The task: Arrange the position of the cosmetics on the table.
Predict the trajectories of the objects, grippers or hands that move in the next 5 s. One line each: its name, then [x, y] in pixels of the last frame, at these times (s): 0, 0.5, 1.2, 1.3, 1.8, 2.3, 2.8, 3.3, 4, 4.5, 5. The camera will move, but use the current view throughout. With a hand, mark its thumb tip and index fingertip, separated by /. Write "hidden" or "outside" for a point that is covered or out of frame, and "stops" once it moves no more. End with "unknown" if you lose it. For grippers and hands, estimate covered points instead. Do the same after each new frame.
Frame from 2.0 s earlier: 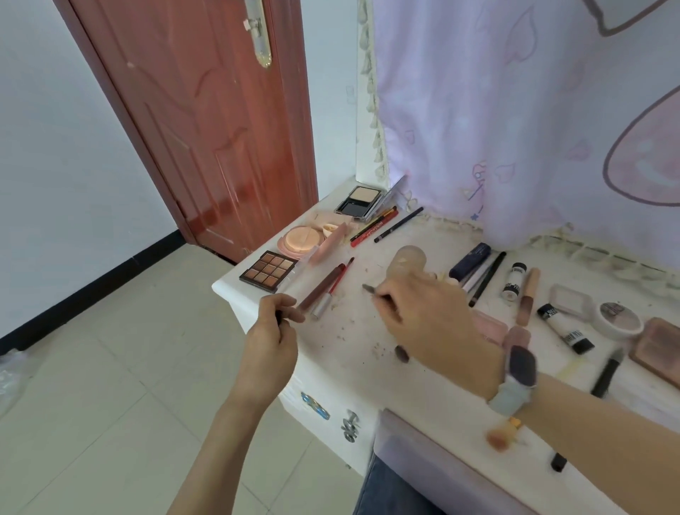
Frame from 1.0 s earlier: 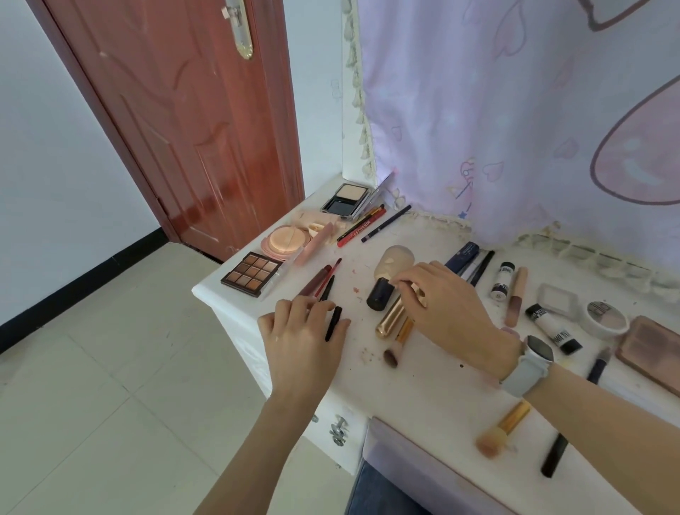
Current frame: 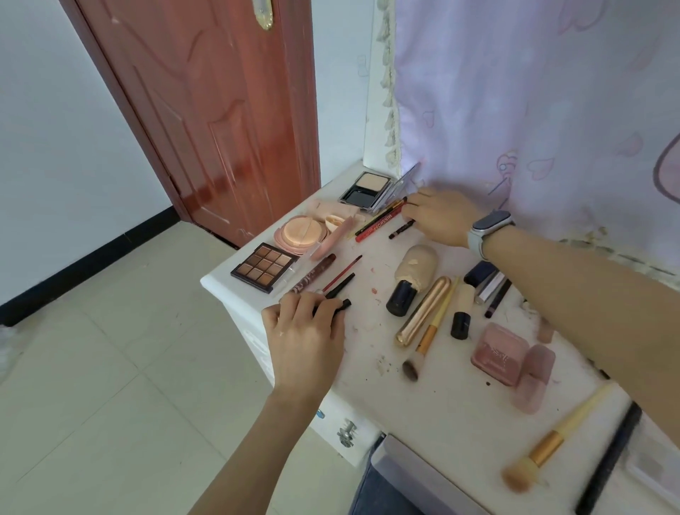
slim dark eyebrow pencil: [404, 227] [427, 285] [423, 333] [420, 332] [365, 321] [327, 323] [353, 299] stops
slim dark pencil cap: hidden hidden hidden hidden [406, 291] [350, 320] [347, 310] stops
red makeup pencil: [378, 224] [378, 224] [378, 224] [378, 224] [378, 224] [378, 224] [378, 224] [381, 226] [509, 265] [570, 297] [501, 282]
left hand: [333, 306]/[338, 304] [379, 308]/[348, 261] [381, 317]/[379, 308] [379, 320]/[378, 310] [334, 328]/[333, 323] [328, 324]/[323, 321] [342, 341]/[342, 330] [369, 367]/[378, 359] [484, 287]/[455, 265] [498, 298]/[473, 292] [305, 335]/[317, 286]
right hand: [417, 213]/[410, 213] [421, 274]/[400, 270] [421, 310]/[413, 317] [418, 313]/[402, 310] [421, 294]/[398, 287] [355, 311]/[349, 319] [376, 221]/[358, 218] [385, 213]/[383, 211] [503, 242]/[523, 241] [534, 251]/[537, 263] [462, 261]/[463, 256]

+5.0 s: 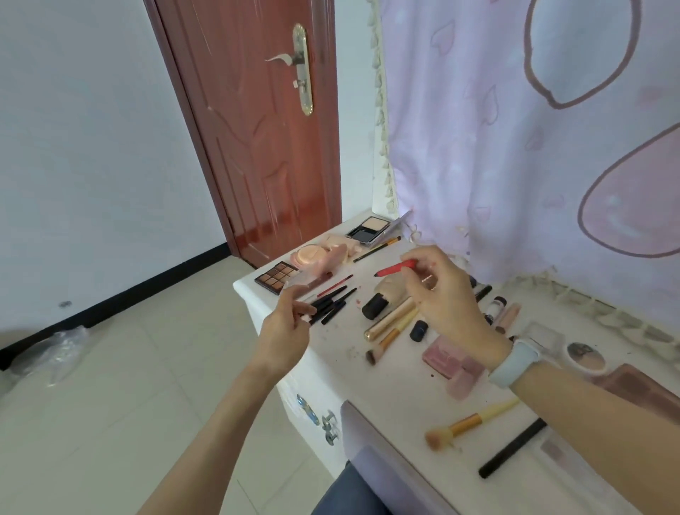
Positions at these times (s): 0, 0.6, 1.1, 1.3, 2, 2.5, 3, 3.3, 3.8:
red makeup pencil: [396, 268] [318, 311] [331, 283] stops
red pencil cap: hidden [302, 324] [348, 315] [346, 317] hidden hidden hidden [340, 318] [340, 318]
thin black brush with gold ferrule: [377, 248] [377, 248] [377, 248] [377, 248] [379, 259] [380, 262] [380, 252] [352, 302] [331, 332]
thin pale yellow brush: hidden hidden hidden hidden [349, 243] [349, 243] [349, 243] [352, 251] [356, 262]
left hand: [296, 319]/[308, 286] [298, 322]/[296, 308] [354, 323]/[350, 301] [348, 318]/[347, 306] [344, 314]/[347, 308] [344, 315]/[348, 310] [344, 314]/[347, 309] [330, 319]/[324, 296] [347, 341]/[353, 331]
right hand: [400, 268]/[397, 263] [350, 312]/[345, 306] [414, 267]/[405, 263] [406, 250]/[393, 241] [399, 249]/[390, 249] [415, 261]/[410, 263] [404, 251]/[407, 250] [368, 284]/[367, 285] [379, 260]/[371, 262]

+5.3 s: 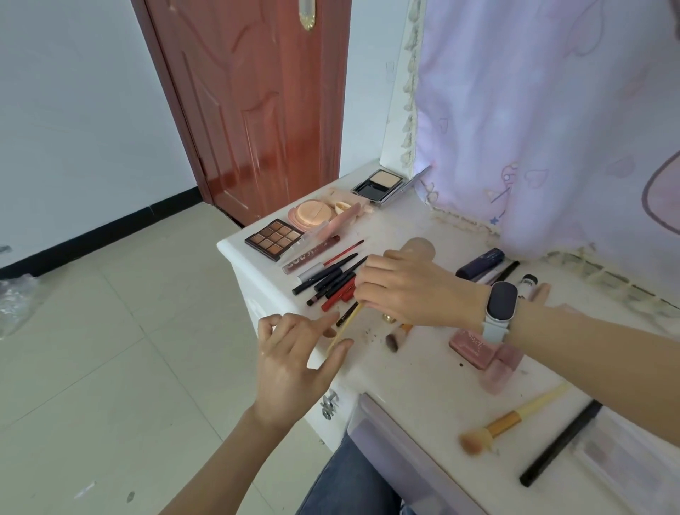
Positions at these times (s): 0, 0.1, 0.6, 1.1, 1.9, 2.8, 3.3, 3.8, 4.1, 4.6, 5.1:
thin pale yellow brush: [346, 324] [345, 325] [379, 304] stops
beige foundation bottle: [418, 251] [418, 251] [411, 259] [443, 252] [461, 200] [478, 186] [474, 187] [469, 189] [462, 189] [453, 193] [463, 199]
black foundation cap with applicator: hidden hidden [393, 281] [417, 267] [476, 153] [507, 157] [512, 155] [510, 160] [505, 159] [533, 121] [547, 115]
left hand: [346, 329]/[336, 319] [342, 327]/[336, 324] [335, 330]/[333, 339] [356, 313]/[354, 322] [453, 251]/[421, 204] [471, 203]/[447, 202] [468, 206]/[446, 201] [461, 209]/[454, 184] [453, 209]/[447, 186] [441, 214]/[439, 190] [452, 219]/[447, 201]
right hand: [365, 294]/[369, 298] [366, 295]/[369, 299] [437, 252]/[402, 232] [457, 250]/[429, 235] [447, 213]/[429, 197] [515, 133]/[503, 138] [518, 128]/[511, 131] [506, 123]/[515, 156] [498, 112]/[503, 152] [549, 103]/[526, 105] [555, 103]/[541, 88]

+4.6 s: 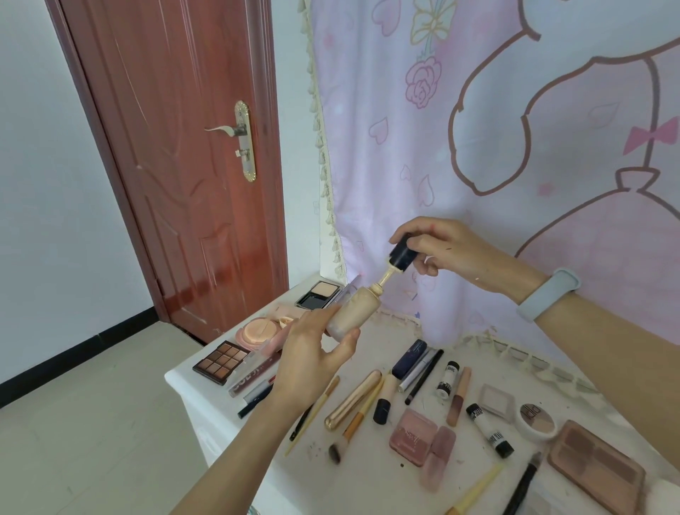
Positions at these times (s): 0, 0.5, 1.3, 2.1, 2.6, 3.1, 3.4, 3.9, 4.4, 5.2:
beige foundation bottle: [354, 312] [360, 317] [370, 317] [370, 315] [368, 315] [366, 311] [357, 307] [366, 303] [369, 309] [372, 304]
black foundation cap with applicator: [403, 253] [407, 251] [423, 255] [442, 253] [434, 254] [437, 251] [454, 258] [409, 302] [391, 318] [393, 317]
left hand: [354, 326]/[350, 306] [360, 331]/[357, 315] [371, 335]/[363, 310] [375, 332]/[370, 313] [374, 333]/[365, 309] [373, 330]/[362, 306] [364, 323]/[365, 314] [373, 312]/[369, 324] [371, 321]/[365, 328] [370, 326]/[361, 309]
right hand: [407, 242]/[391, 246] [408, 244]/[392, 239] [412, 230]/[412, 240] [437, 232]/[433, 244] [427, 231]/[424, 240] [432, 231]/[423, 233] [455, 250]/[447, 246] [405, 305]/[400, 295] [385, 321]/[393, 314] [403, 328]/[404, 308]

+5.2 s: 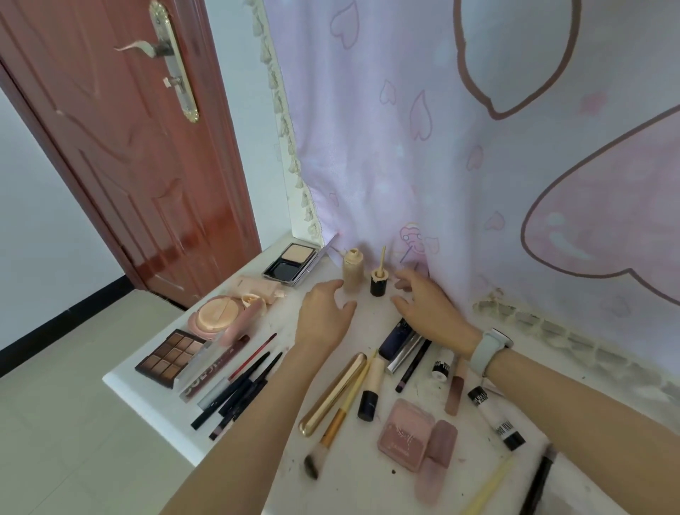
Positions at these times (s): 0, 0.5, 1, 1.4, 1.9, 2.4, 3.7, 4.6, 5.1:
gold mascara tube: [333, 394] [346, 378] [319, 348] [355, 362] [366, 388] [350, 387] [298, 370] [348, 330] [338, 327]
mascara wand with gold handle: hidden hidden hidden hidden [409, 368] [397, 371] [453, 308] [392, 320] [372, 340]
left hand: [351, 298]/[340, 278] [337, 383]/[331, 371] [332, 351]/[338, 335] [335, 367]/[331, 353] [341, 374]/[333, 407] [319, 369]/[315, 416] [268, 367]/[262, 410] [340, 332]/[322, 332] [329, 329]/[320, 330]
right hand: [392, 296]/[392, 272] [387, 340]/[369, 333] [365, 354]/[355, 361] [412, 324]/[405, 346] [417, 340]/[399, 345] [398, 336]/[371, 357] [463, 304]/[459, 305] [393, 326]/[396, 329] [362, 345]/[368, 336]

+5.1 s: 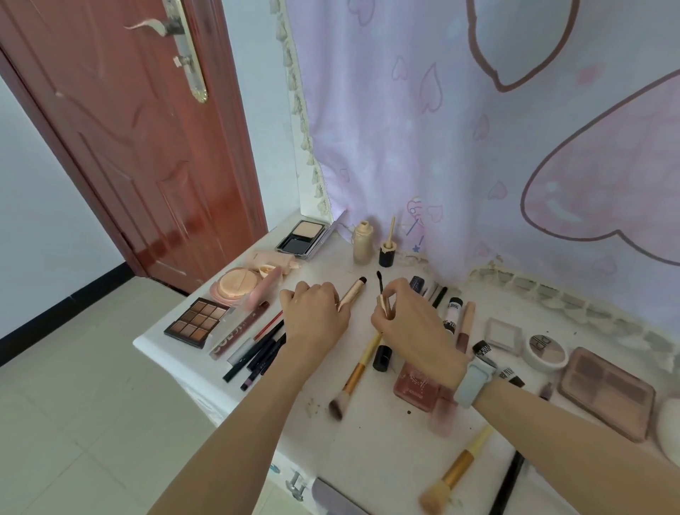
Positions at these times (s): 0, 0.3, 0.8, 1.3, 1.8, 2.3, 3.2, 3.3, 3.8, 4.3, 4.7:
gold mascara tube: [351, 294] [346, 287] [341, 280] [338, 285] stops
mascara wand with gold handle: [385, 302] [370, 302] [344, 296] stops
yellow-handled angled brush: [356, 376] [356, 376] [356, 376] [369, 355] [366, 314] [347, 354] [330, 359] stops
cream concealer tube with black cap: [382, 356] [382, 356] [382, 356] [382, 356] [382, 356] [382, 356] [396, 343] [410, 340] [396, 393] [395, 375] [392, 360]
left hand: [343, 295]/[334, 297] [339, 288]/[330, 290] [334, 273]/[328, 272] [367, 359]/[357, 348] [344, 330]/[346, 322] [279, 401]/[278, 375] [383, 414]/[385, 382] [384, 411]/[387, 379] [376, 380]/[370, 371] [359, 354]/[368, 376] [356, 342]/[365, 355]
right hand: [376, 306]/[381, 299] [363, 304]/[370, 298] [377, 294]/[366, 290] [395, 326]/[380, 323] [383, 290]/[372, 292] [361, 394]/[340, 382] [389, 336]/[384, 330] [405, 325]/[403, 318] [409, 354]/[415, 368] [409, 343]/[405, 343] [408, 339]/[391, 305]

